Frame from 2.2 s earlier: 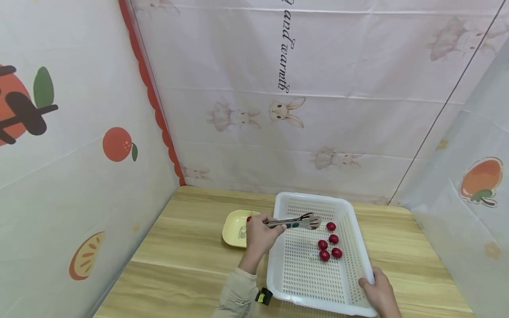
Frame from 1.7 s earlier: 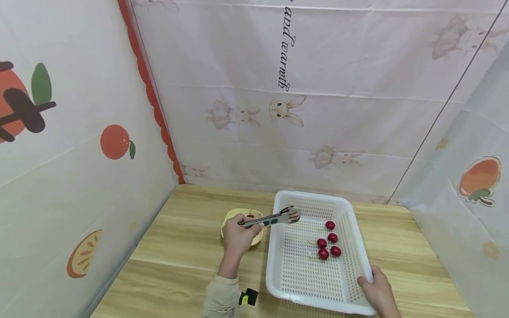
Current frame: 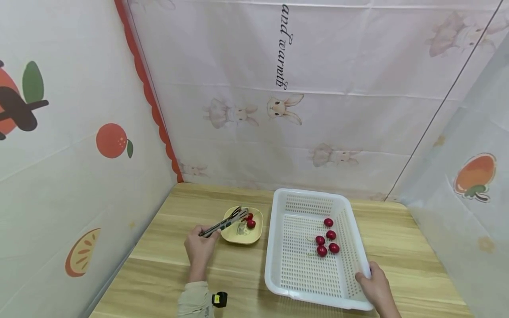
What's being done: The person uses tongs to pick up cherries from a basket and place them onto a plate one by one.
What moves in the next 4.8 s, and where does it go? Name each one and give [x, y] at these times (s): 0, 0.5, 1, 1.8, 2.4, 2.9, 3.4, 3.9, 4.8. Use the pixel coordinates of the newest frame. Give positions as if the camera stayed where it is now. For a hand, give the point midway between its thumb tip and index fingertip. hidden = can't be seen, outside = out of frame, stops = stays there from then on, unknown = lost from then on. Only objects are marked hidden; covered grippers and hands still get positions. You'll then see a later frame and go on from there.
metal tongs: [225, 223] [226, 225] [225, 222] [239, 216] [260, 210] [275, 208] [300, 215] [310, 218] [311, 220]
red cherry: [241, 213] [241, 217] [243, 224] stops
left hand: [212, 231] [214, 234] [213, 231] [227, 222] [245, 215] [262, 212] [283, 216] [297, 218] [301, 218]

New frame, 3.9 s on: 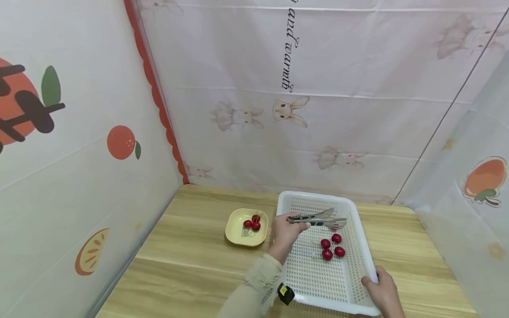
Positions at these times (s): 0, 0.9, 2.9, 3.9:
metal tongs: [316, 220] [316, 222] [324, 226] [322, 224]
left hand: [302, 219] [306, 219] [314, 231] [311, 226]

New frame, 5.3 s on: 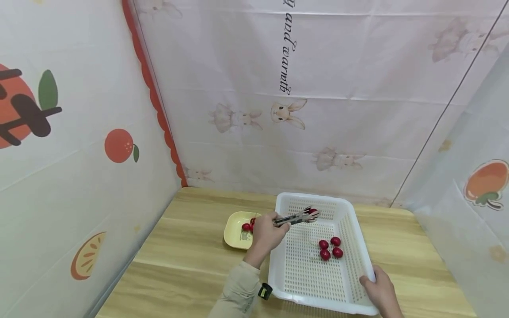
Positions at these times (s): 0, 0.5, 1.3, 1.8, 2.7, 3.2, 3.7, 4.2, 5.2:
metal tongs: [295, 218] [276, 221] [242, 225] [228, 231] [226, 229] [230, 226] [239, 221] [250, 220] [284, 218]
red cherry: [313, 213] [298, 209] [260, 207] [242, 214] [241, 221] stops
left hand: [283, 224] [263, 230] [232, 235] [220, 240] [217, 239] [222, 231] [232, 228] [243, 226] [273, 223]

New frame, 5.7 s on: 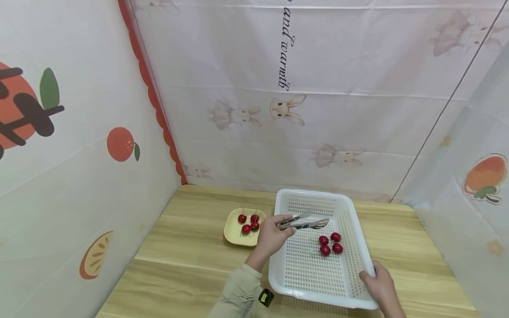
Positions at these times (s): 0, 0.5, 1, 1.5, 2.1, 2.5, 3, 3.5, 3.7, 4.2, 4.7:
metal tongs: [302, 223] [312, 226] [317, 228] [323, 232] [322, 229] [320, 227] [319, 220] [316, 222] [313, 223] [301, 223] [283, 223]
red cherry: [336, 237] [336, 237] [336, 237] [336, 237] [335, 236] [329, 229] [331, 221] [331, 224] [328, 224] [321, 220] [307, 217]
left hand: [290, 222] [301, 224] [308, 224] [315, 230] [311, 226] [309, 225] [310, 217] [306, 219] [302, 220] [288, 223] [269, 225]

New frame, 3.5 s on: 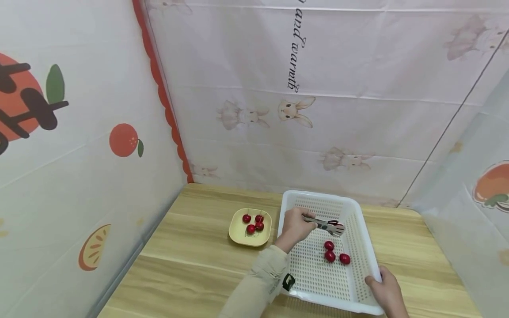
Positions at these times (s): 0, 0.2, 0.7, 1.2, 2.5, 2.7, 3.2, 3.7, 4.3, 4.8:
metal tongs: [323, 224] [320, 225] [308, 224] [290, 224] [287, 230] [290, 228] [297, 227] [299, 231] [307, 235] [312, 239]
red cherry: [337, 227] [335, 227] [328, 222] [314, 218] [316, 240] stops
left hand: [312, 221] [308, 222] [294, 224] [276, 226] [272, 230] [276, 228] [284, 224] [287, 225] [295, 229] [299, 231]

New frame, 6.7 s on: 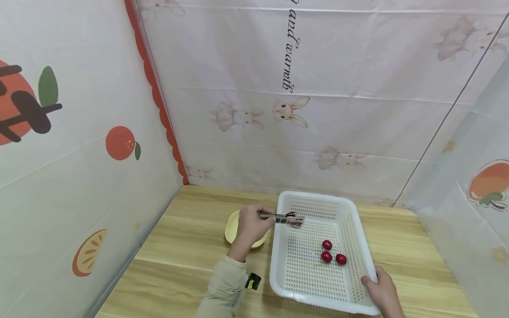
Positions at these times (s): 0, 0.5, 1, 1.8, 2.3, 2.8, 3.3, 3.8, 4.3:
metal tongs: [281, 218] [264, 216] [246, 218] [233, 226] [231, 225] [238, 217] [249, 217] [270, 221] [284, 221]
red cherry: [296, 220] [281, 214] [265, 211] [249, 219] [248, 220] [249, 224] [249, 224] hidden hidden
left hand: [270, 216] [253, 216] [235, 219] [221, 229] [220, 228] [226, 222] [238, 221] [256, 225] [269, 223]

